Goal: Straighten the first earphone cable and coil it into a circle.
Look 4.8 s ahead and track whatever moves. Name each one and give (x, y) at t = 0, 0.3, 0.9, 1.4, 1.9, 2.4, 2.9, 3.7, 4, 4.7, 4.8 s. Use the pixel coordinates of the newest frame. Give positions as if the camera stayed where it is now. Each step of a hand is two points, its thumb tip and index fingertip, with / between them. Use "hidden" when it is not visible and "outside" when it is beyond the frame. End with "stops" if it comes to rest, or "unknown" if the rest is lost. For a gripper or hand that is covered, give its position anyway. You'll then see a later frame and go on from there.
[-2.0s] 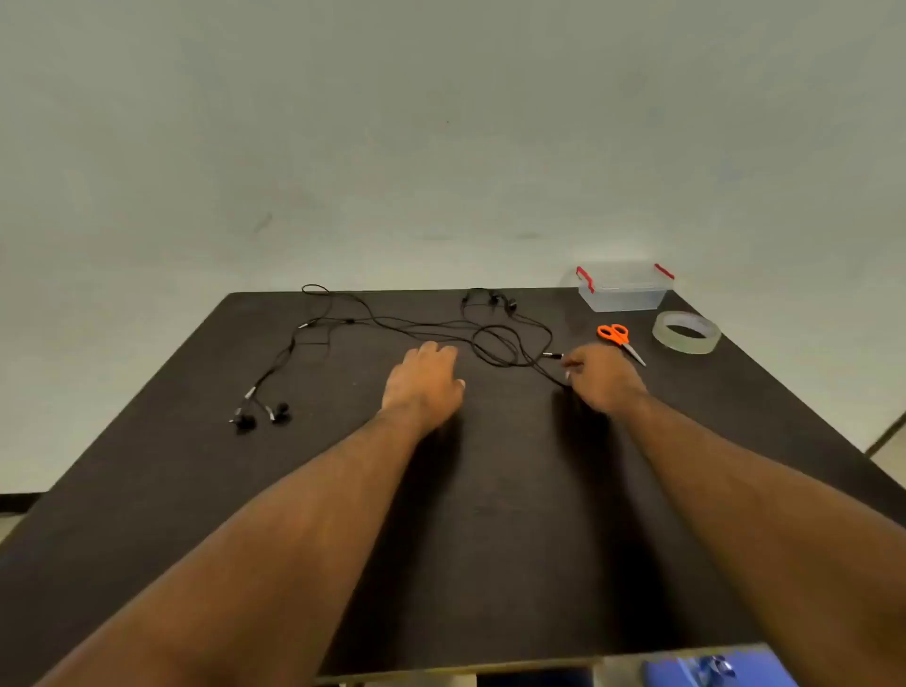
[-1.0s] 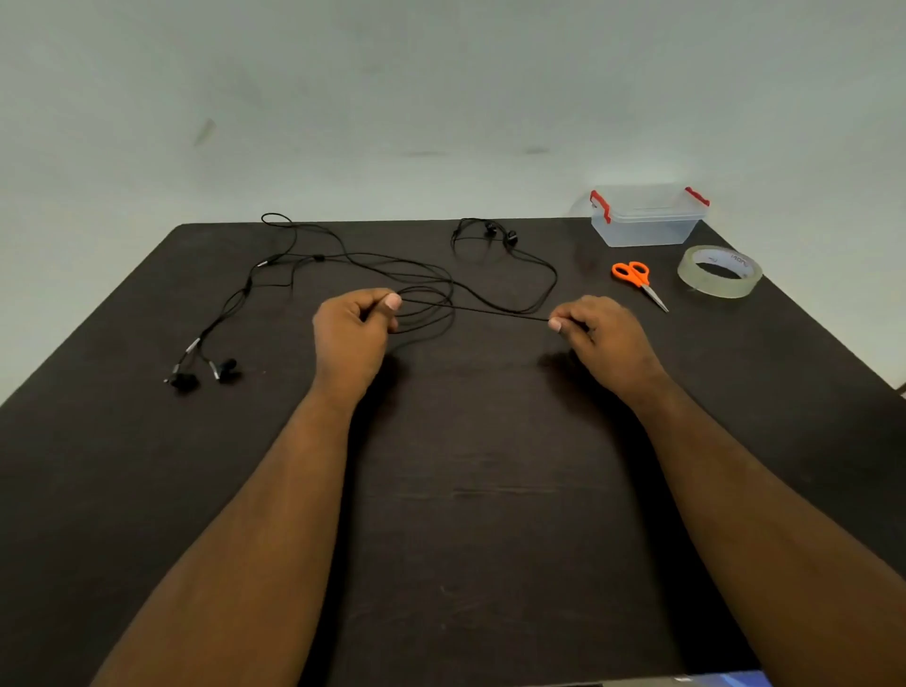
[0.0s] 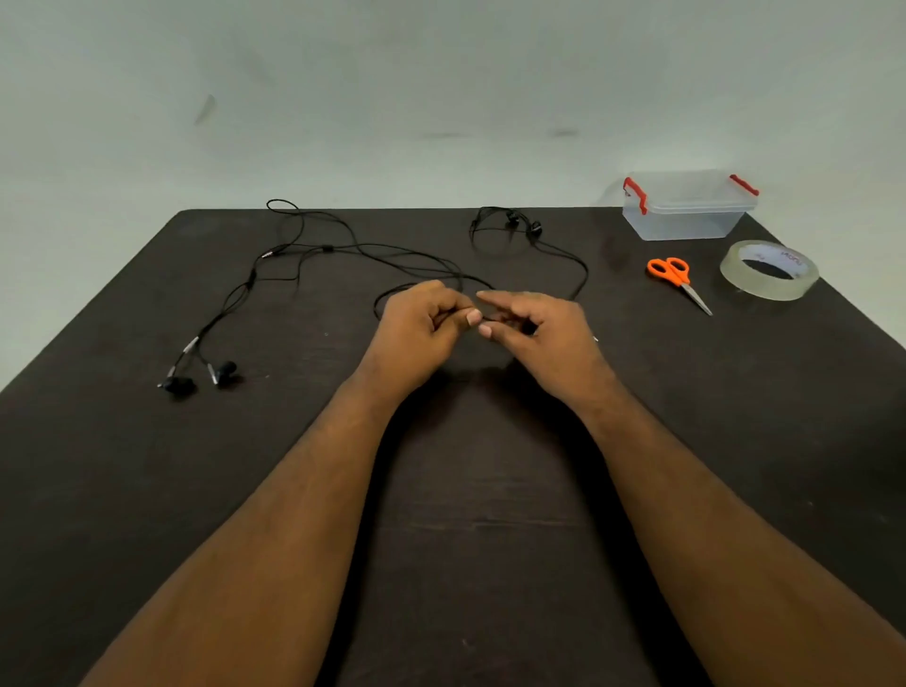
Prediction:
black wired earphones with silver accents: (382, 295) (484, 307) (433, 288) (484, 315) (435, 273) (471, 308) (490, 314) (454, 292) (495, 323) (460, 287) (458, 286)
left hand: (472, 313)/(471, 318) (471, 308)/(469, 310) (420, 283)/(415, 282) (484, 315)/(485, 315) (380, 270)/(378, 268) (458, 298)/(458, 293) (485, 310)/(485, 310) (438, 281)/(438, 280) (483, 319)/(478, 331) (414, 285)/(417, 285) (410, 287)/(411, 285)
right hand: (482, 325)/(480, 292) (511, 303)/(505, 300) (572, 285)/(595, 258) (486, 322)/(486, 310) (599, 274)/(599, 263) (474, 323)/(487, 254) (498, 307)/(492, 311) (484, 348)/(512, 255) (484, 332)/(484, 290) (573, 285)/(571, 285) (567, 289)/(567, 287)

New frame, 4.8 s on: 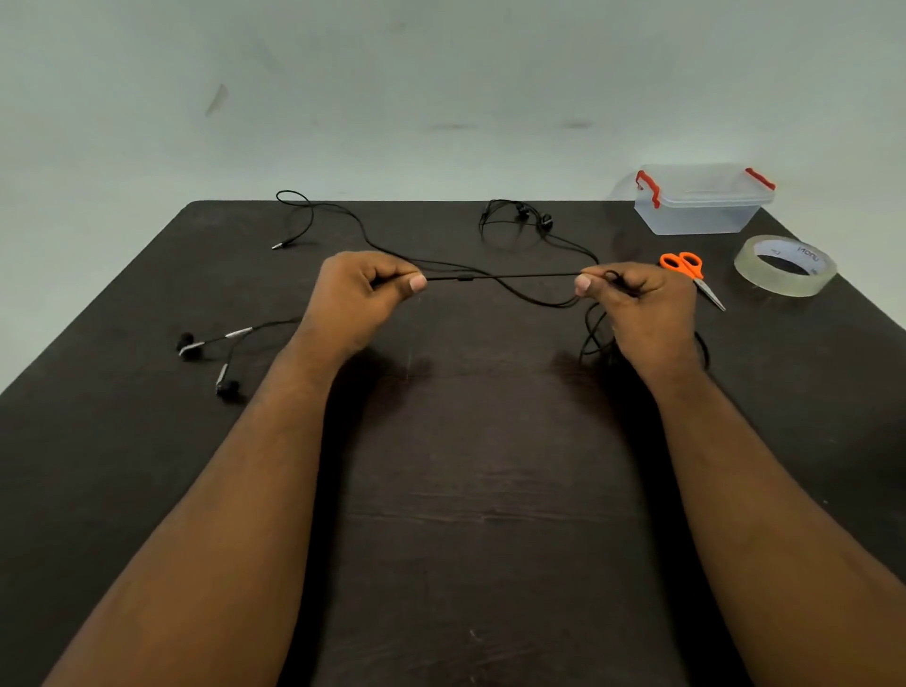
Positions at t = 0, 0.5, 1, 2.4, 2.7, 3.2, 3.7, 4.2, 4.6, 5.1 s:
black wired earphones with silver accents: (469, 278) (435, 279) (474, 350) (497, 303) (510, 291) (514, 290) (498, 294) (505, 332) (498, 289) (472, 279)
left hand: (420, 278)/(421, 276) (403, 269)/(403, 268) (493, 307)/(492, 317) (481, 304)/(478, 309) (432, 294)/(430, 298) (382, 280)/(381, 280) (372, 275)/(369, 271) (495, 310)/(510, 300) (410, 269)/(423, 266) (298, 261)/(311, 255)
right hand: (579, 282)/(579, 279) (567, 295)/(587, 221) (491, 317)/(487, 289) (509, 301)/(515, 298) (535, 291)/(539, 288) (555, 288)/(554, 291) (533, 298)/(537, 293) (502, 313)/(504, 302) (527, 293)/(523, 285) (559, 287)/(550, 286)

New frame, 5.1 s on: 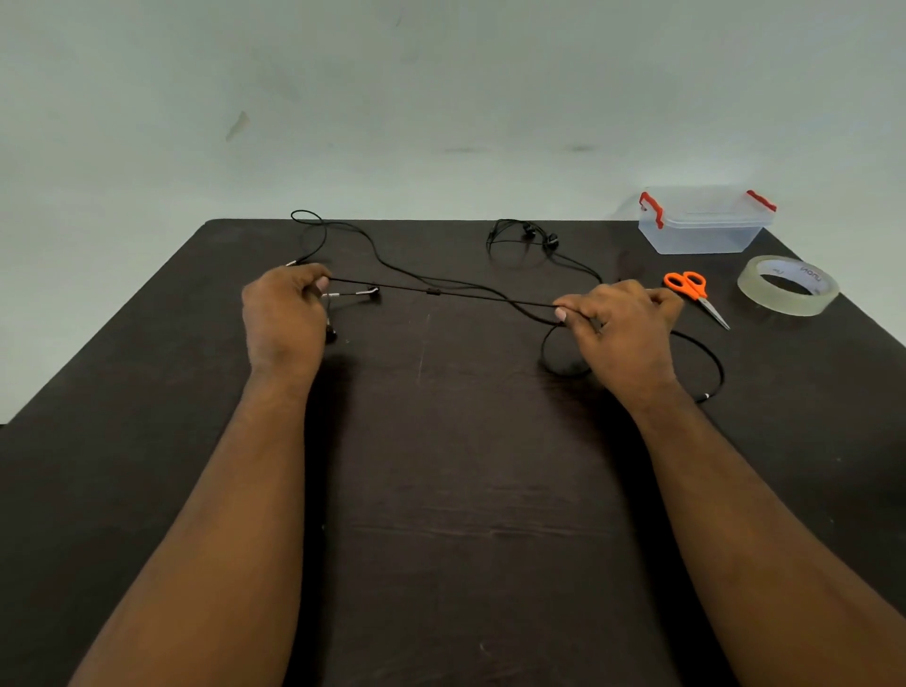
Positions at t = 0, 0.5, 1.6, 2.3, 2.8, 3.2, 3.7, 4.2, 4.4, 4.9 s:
black wired earphones with silver accents: (481, 297) (511, 324) (519, 309) (484, 297) (465, 300) (516, 320) (478, 298) (452, 316) (375, 341) (473, 298)
left hand: (314, 279)/(326, 273) (501, 322)/(506, 318) (497, 307)/(501, 278) (399, 278)/(402, 288) (335, 279)/(340, 275) (514, 325)/(515, 299) (427, 279)/(430, 273) (393, 268)/(396, 239) (515, 327)/(513, 302) (440, 286)/(449, 291)
right hand: (565, 306)/(557, 305) (525, 322)/(519, 321) (538, 319)/(535, 317) (561, 323)/(557, 315) (573, 317)/(570, 313) (521, 326)/(524, 324) (534, 316)/(533, 314) (535, 320)/(538, 321) (520, 326)/(525, 321) (534, 320)/(533, 315)

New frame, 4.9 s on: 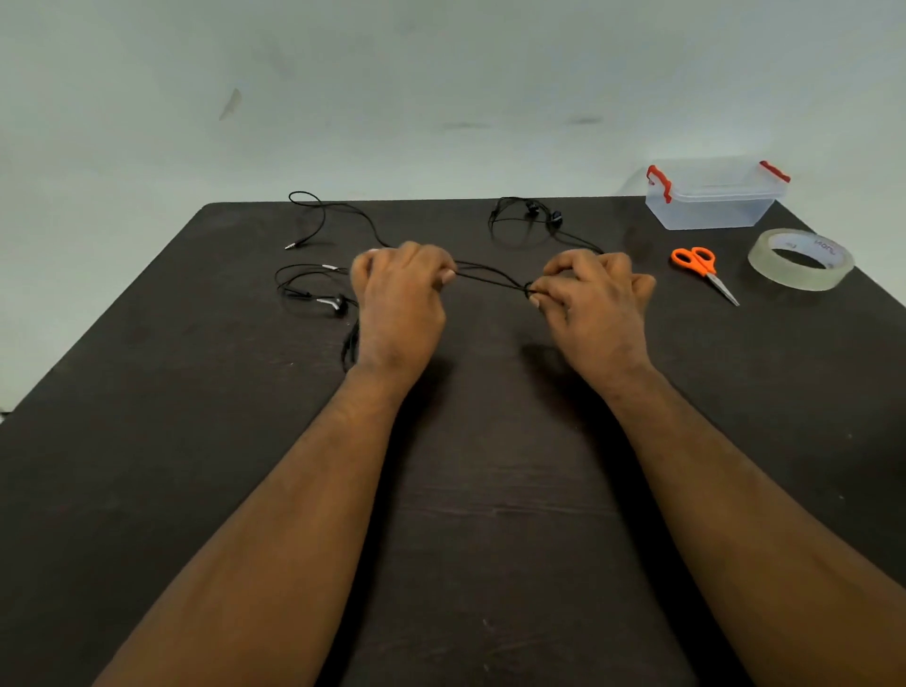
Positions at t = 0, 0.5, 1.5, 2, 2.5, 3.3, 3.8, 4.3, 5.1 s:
black wired earphones with silver accents: (474, 278) (407, 257) (380, 322) (363, 316) (365, 320) (358, 332) (367, 333) (512, 313) (512, 308)
left hand: (441, 266)/(449, 271) (366, 246)/(376, 248) (524, 310)/(524, 312) (490, 287)/(490, 288) (486, 276)/(490, 285) (497, 298)/(492, 305) (493, 283)/(506, 294) (500, 310)/(497, 315) (497, 301)/(514, 304)
right hand: (537, 299)/(536, 294) (554, 294)/(549, 290) (566, 252)/(557, 238) (506, 314)/(502, 320) (495, 329)/(473, 327) (512, 316)/(512, 329) (502, 306)/(482, 303) (533, 295)/(520, 298) (522, 288)/(497, 270)

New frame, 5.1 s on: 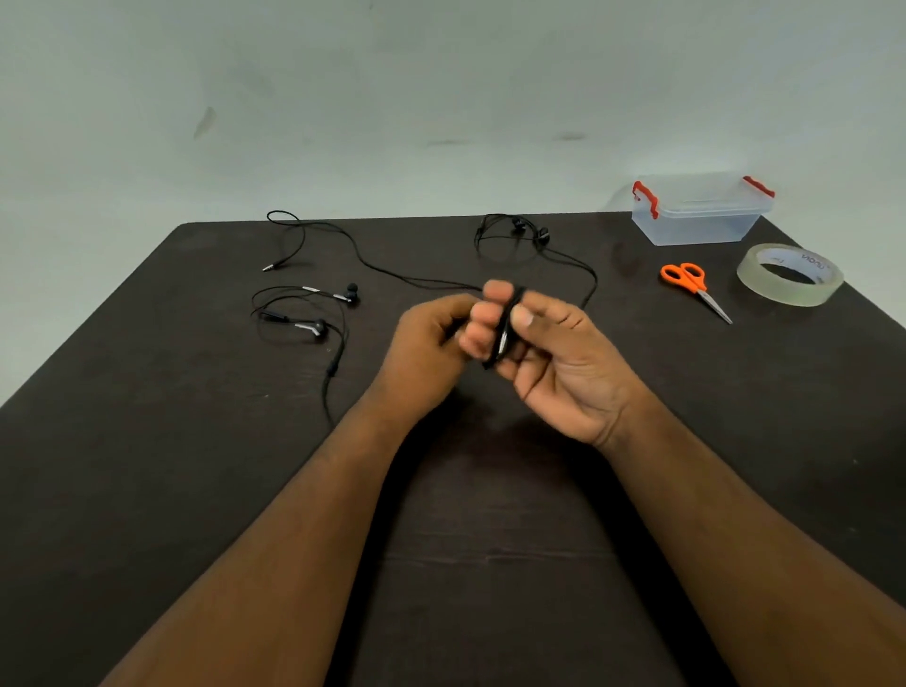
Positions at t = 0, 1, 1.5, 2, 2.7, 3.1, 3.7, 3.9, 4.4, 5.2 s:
black wired earphones with silver accents: (501, 334) (498, 331) (554, 303) (503, 331) (538, 346) (571, 297) (499, 330) (495, 381) (544, 341) (545, 308)
left hand: (485, 326)/(503, 330) (464, 312)/(481, 311) (514, 350)/(528, 347) (491, 329)/(487, 328) (498, 316)/(508, 345) (521, 355)/(518, 353) (479, 301)/(477, 306) (471, 297)/(478, 301) (497, 331)/(516, 343) (518, 337)/(533, 330)
right hand: (511, 315)/(484, 296) (492, 347)/(475, 342) (573, 273)/(548, 256) (504, 347)/(527, 368) (553, 320)/(509, 309) (575, 275)/(570, 255) (500, 346)/(509, 368) (495, 378)/(468, 378) (559, 317)/(509, 307) (561, 282)/(553, 272)

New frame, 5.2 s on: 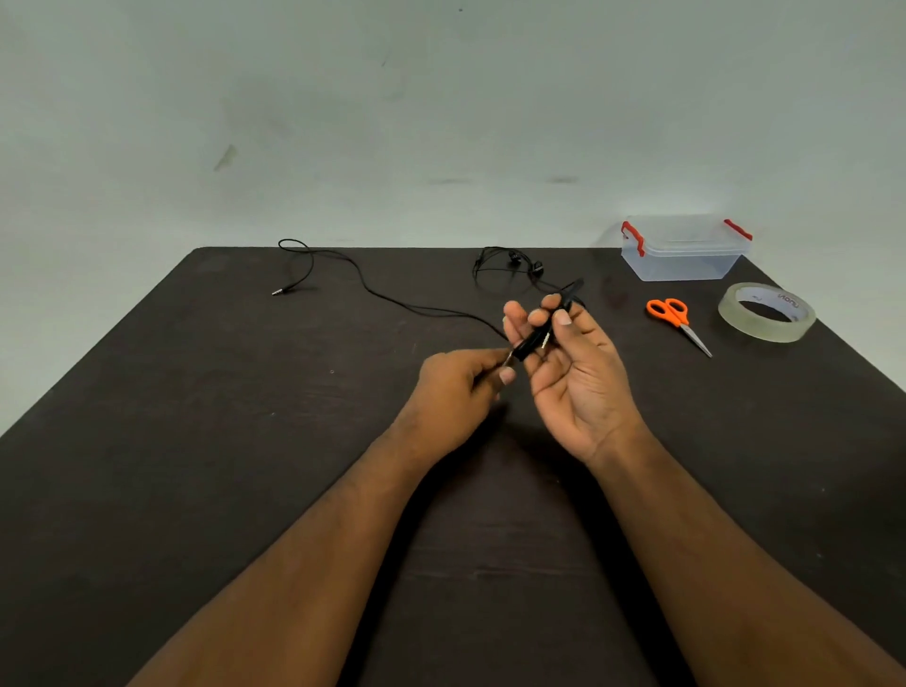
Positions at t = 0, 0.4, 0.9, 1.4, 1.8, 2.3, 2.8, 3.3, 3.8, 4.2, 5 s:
black wired earphones with silver accents: (534, 339) (527, 320) (527, 352) (516, 327) (507, 370) (501, 378) (499, 358) (504, 364) (586, 311) (535, 337) (531, 379)
left hand: (509, 365)/(523, 358) (516, 373)/(520, 352) (507, 374)/(497, 367) (483, 314)/(456, 249) (501, 340)/(511, 332) (498, 338)/(503, 333) (482, 320)/(508, 316) (498, 332)/(522, 337) (522, 365)/(529, 374) (504, 362)/(493, 367) (501, 360)/(504, 365)
right hand: (548, 315)/(541, 306) (523, 331)/(506, 326) (529, 330)/(513, 331) (520, 329)/(502, 340) (514, 343)/(501, 364) (508, 342)/(503, 364) (515, 335)/(509, 346) (523, 338)/(514, 358) (577, 293)/(580, 252) (518, 355)/(494, 339) (520, 356)/(510, 385)

